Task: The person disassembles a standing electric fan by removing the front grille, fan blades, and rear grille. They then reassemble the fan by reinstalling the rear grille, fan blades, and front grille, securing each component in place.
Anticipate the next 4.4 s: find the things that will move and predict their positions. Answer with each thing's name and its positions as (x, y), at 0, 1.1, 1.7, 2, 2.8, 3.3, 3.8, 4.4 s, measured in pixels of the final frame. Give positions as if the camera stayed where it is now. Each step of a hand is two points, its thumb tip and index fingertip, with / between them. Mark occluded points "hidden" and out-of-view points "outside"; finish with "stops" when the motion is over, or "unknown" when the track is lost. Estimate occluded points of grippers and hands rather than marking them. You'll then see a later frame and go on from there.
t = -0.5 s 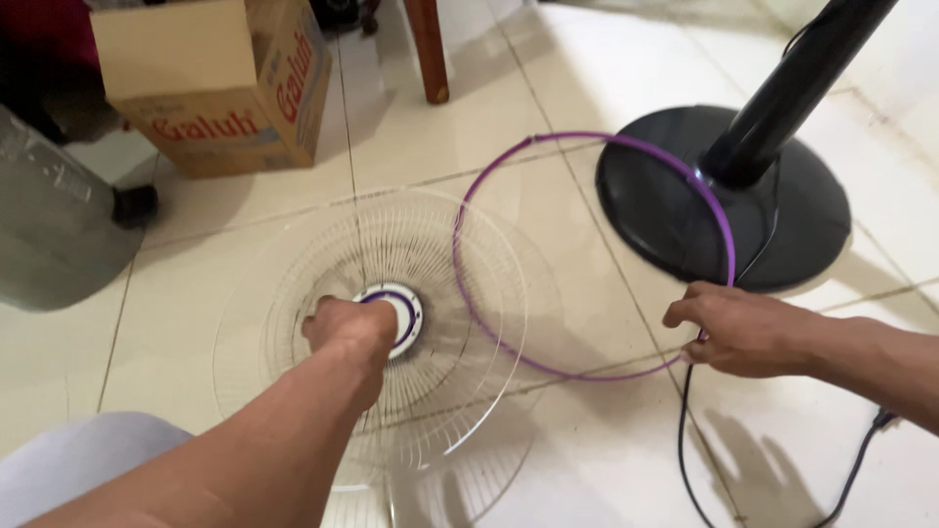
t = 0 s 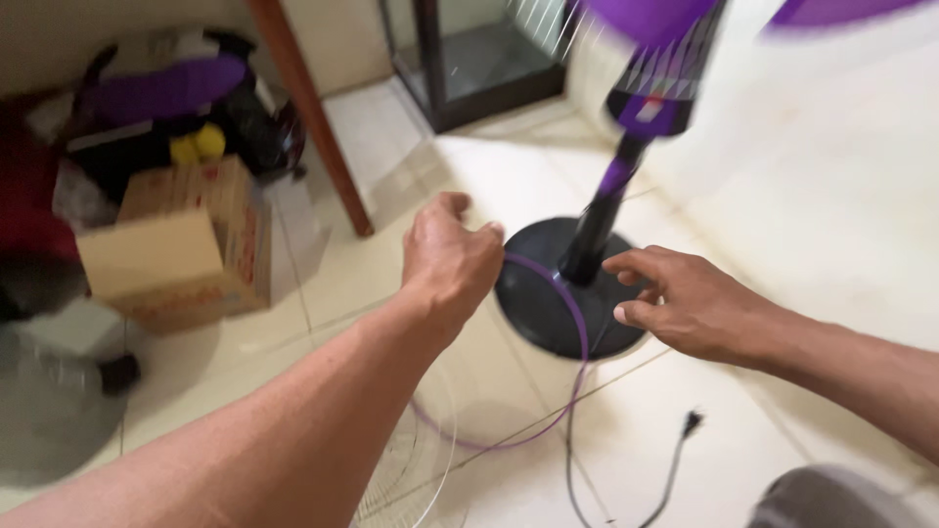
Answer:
left hand: (492, 233)/(460, 202) outside outside outside outside outside outside outside
right hand: (610, 308)/(606, 264) outside outside outside outside outside outside outside

